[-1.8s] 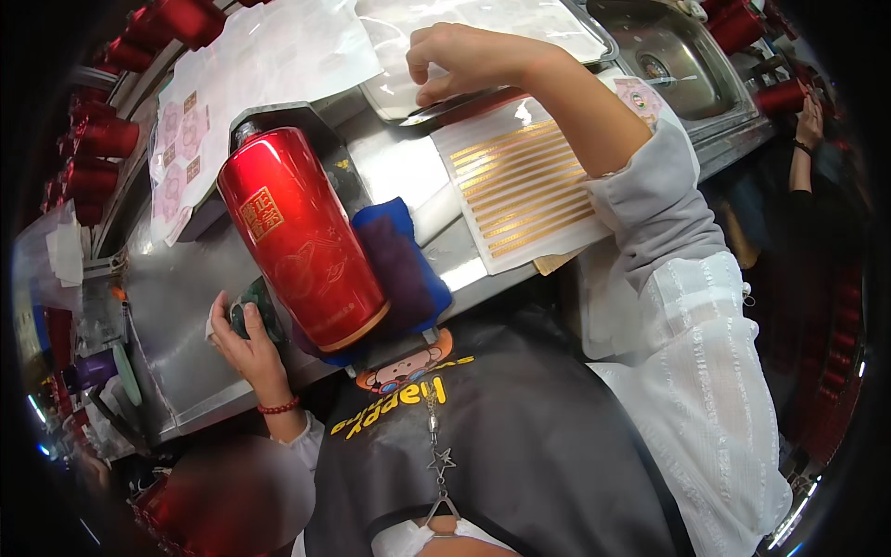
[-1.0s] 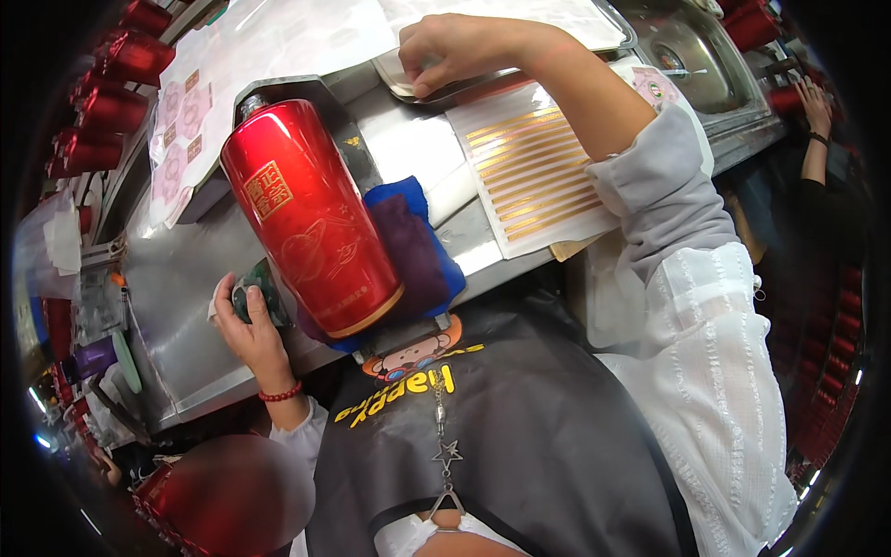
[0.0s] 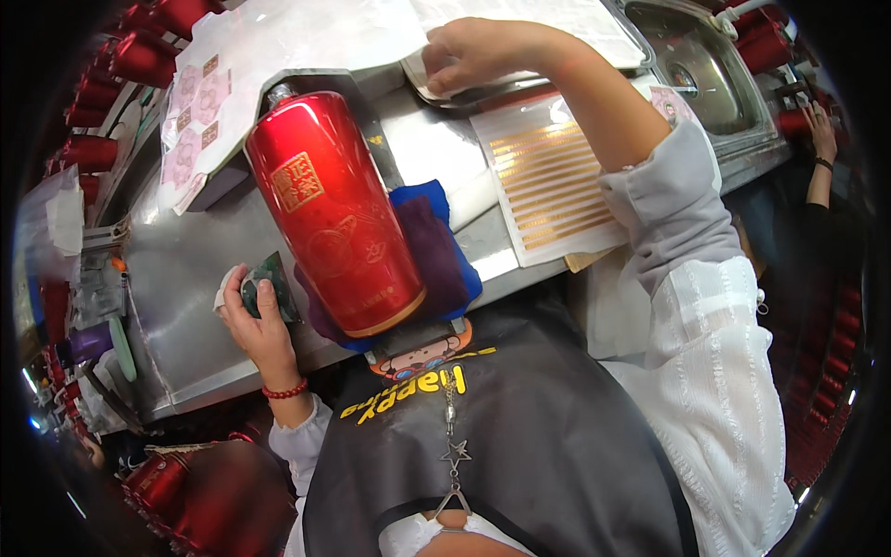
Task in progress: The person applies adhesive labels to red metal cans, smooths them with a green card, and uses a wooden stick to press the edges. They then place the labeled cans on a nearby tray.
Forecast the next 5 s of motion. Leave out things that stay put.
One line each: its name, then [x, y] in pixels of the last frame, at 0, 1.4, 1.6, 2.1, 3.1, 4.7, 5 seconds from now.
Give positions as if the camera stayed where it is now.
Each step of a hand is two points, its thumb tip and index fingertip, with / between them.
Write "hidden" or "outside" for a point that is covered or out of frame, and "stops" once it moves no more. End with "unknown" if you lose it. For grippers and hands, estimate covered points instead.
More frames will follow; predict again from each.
green squeegee card: hidden hidden hidden hidden hidden [720, 116] [686, 80]
white cover paper sheet: [536, 28] [498, 9] [498, 9] [467, 29] [488, 36] hidden hidden
large white sheets with pink decals: [285, 49] [259, 73] [261, 75] [252, 72] stops
left hand: [260, 281]/[243, 267] [170, 205]/[168, 191] [162, 216]/[159, 202] [168, 255]/[155, 241] [209, 265]/[194, 247] [216, 261]/[216, 245] [222, 268]/[222, 253]
right hand: [429, 92]/[445, 84] [385, 31]/[373, 27] outside outside [534, 40]/[538, 40] [725, 103]/[713, 78] [677, 49]/[665, 48]

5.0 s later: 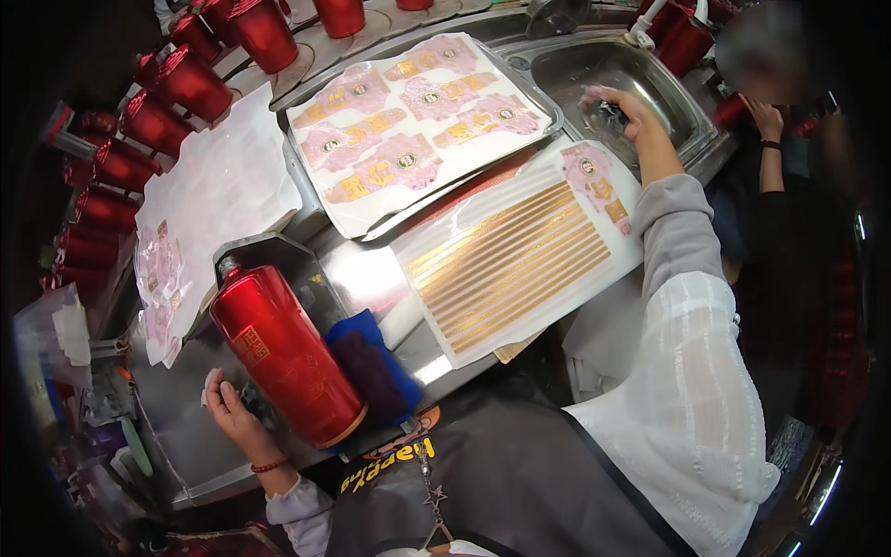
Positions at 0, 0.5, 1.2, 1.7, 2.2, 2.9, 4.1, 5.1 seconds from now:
gold-lettered decal label: [430, 58] [418, 67] [390, 62] [415, 107] [231, 524] [247, 424] [245, 389] [255, 363]
left hand: [221, 384]/[219, 369] [229, 386]/[227, 373] [230, 396]/[216, 383] [354, 408]/[266, 366] [358, 404]/[250, 368] [309, 393]/[297, 382] [263, 404]/[248, 374] [309, 398]/[251, 323]
right hand: [596, 87]/[585, 89] [421, 61]/[412, 55] [402, 40]/[412, 29] [419, 67]/[425, 61] [338, 331]/[325, 309] [257, 374]/[256, 348] [277, 310]/[232, 277] [308, 364]/[262, 298]

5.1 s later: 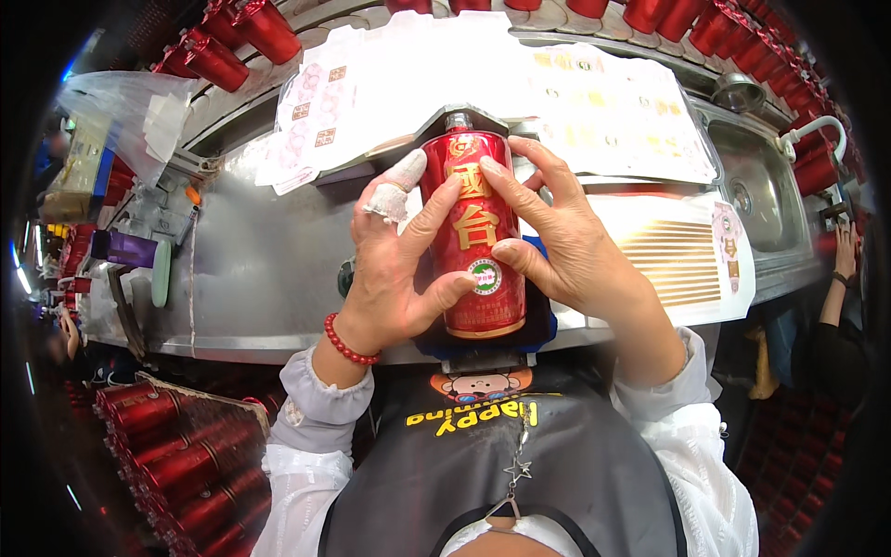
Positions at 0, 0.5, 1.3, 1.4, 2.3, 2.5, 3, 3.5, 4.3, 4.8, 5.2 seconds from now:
green squeegee card: hidden hidden hidden hidden hidden hidden hidden hidden [462, 117] [497, 140] [475, 136]
right hand: [490, 252]/[485, 167] [498, 240]/[489, 155] [493, 268]/[485, 172] [494, 259]/[488, 164] [501, 286]/[497, 178] [508, 306]/[502, 185] [506, 313]/[499, 185] [510, 304]/[497, 195] [470, 122]/[457, 96] [473, 125]/[480, 108] [472, 155]/[464, 134]

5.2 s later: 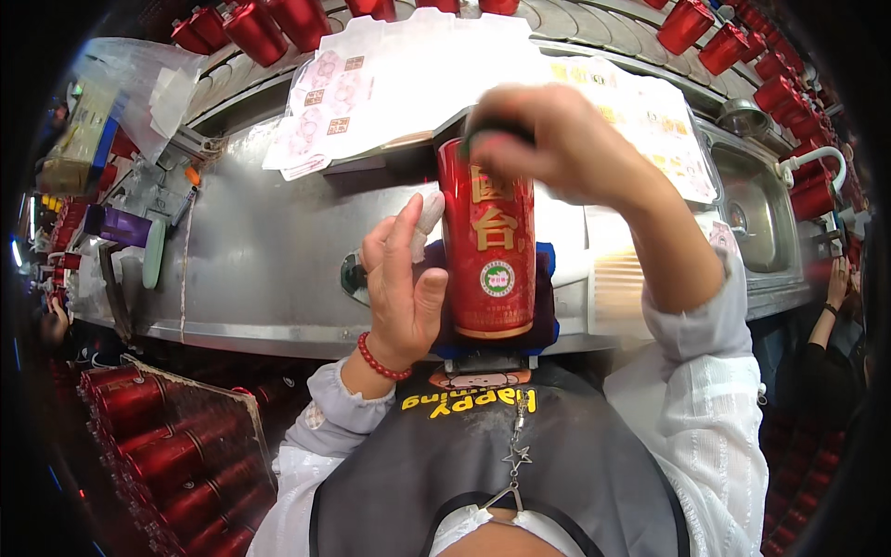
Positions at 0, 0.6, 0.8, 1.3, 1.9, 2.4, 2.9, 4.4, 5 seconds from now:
green squeegee card: [494, 139] [551, 210] [532, 234] [562, 234] [554, 246] hidden hidden hidden hidden
gold-lettered decal label: [493, 220] [493, 220] [493, 220] [493, 220] [492, 218] [491, 217] [553, 191] hidden hidden
left hand: [437, 274]/[407, 199] [497, 341]/[450, 255] [489, 324]/[427, 241] [521, 348]/[516, 241] [484, 322]/[461, 245] [481, 266]/[473, 195] [540, 194]/[529, 178] [369, 255]/[378, 226] [349, 266]/[359, 249]
right hand: [490, 157]/[484, 136] [534, 195]/[536, 186] [529, 205]/[528, 204] [563, 208]/[560, 207] [533, 268]/[513, 237] [497, 270]/[512, 186] [529, 229]/[541, 204] [722, 222]/[716, 203] [681, 109]/[687, 110]

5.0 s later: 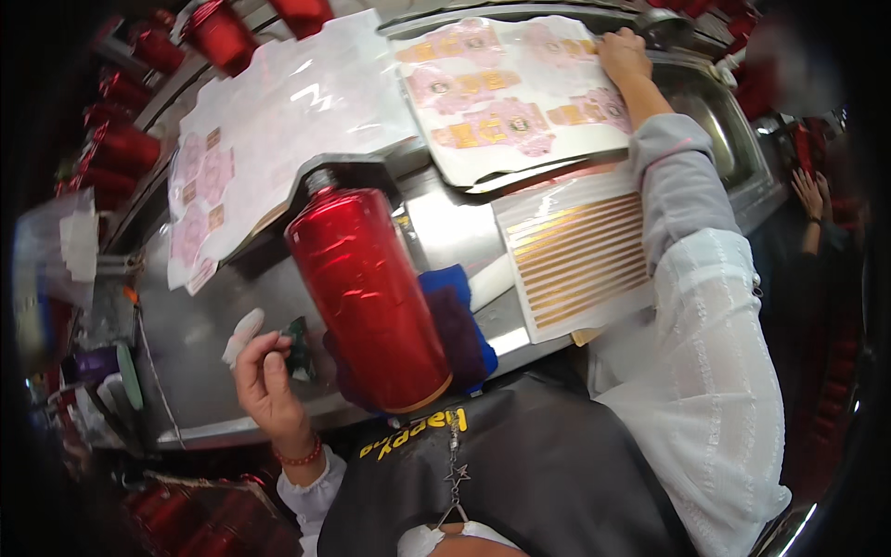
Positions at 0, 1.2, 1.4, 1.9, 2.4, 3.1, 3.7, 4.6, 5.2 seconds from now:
green squeegee card: hidden hidden hidden hidden hidden hidden hidden [323, 135] [359, 188]
gold-lettered decal label: [568, 46] [364, 316] [354, 311] [357, 311] [356, 310] [356, 312] [352, 316] stops
left hand: [267, 355]/[271, 334] [398, 359]/[363, 300] [392, 353]/[355, 284] [393, 357]/[349, 272] [386, 352]/[339, 262] [391, 370]/[343, 267] [390, 370]/[341, 265] [375, 323]/[352, 248] [339, 314]/[310, 240]
right hand: [599, 42]/[607, 41] [340, 212]/[349, 191] [334, 196]/[341, 177] [409, 326]/[362, 243] [405, 319]/[357, 239] [428, 353]/[369, 251] [427, 353]/[369, 250] [316, 158]/[314, 132] [333, 178]/[336, 158]

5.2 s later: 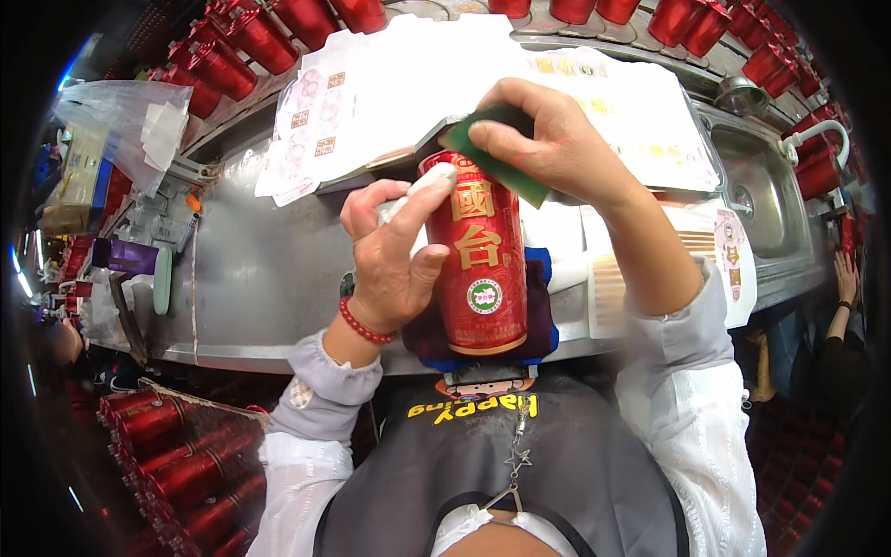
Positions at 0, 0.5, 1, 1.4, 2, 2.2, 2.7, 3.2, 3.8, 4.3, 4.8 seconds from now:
green squeegee card: [496, 153] [538, 199] [508, 242] [525, 291] [521, 288] [517, 290] [507, 293] [567, 273] [569, 247] [577, 246] [575, 220]
left hand: [452, 248]/[440, 182] [449, 215]/[409, 152] [436, 216]/[416, 157] [500, 358]/[471, 282] [493, 327]/[421, 248] [496, 326]/[424, 244] [507, 330]/[434, 242] [493, 362]/[452, 248] [491, 292]/[510, 225] [483, 238]/[499, 163] [458, 208]/[471, 144]
right hand: [479, 137]/[481, 124] [527, 165]/[528, 160] [510, 251]/[514, 228] [526, 270]/[525, 260] [514, 326]/[502, 309] [519, 363]/[501, 352] [497, 264]/[516, 254] [552, 251]/[559, 245] [561, 226]/[569, 217] [568, 231]/[574, 221] [561, 211]/[570, 194]

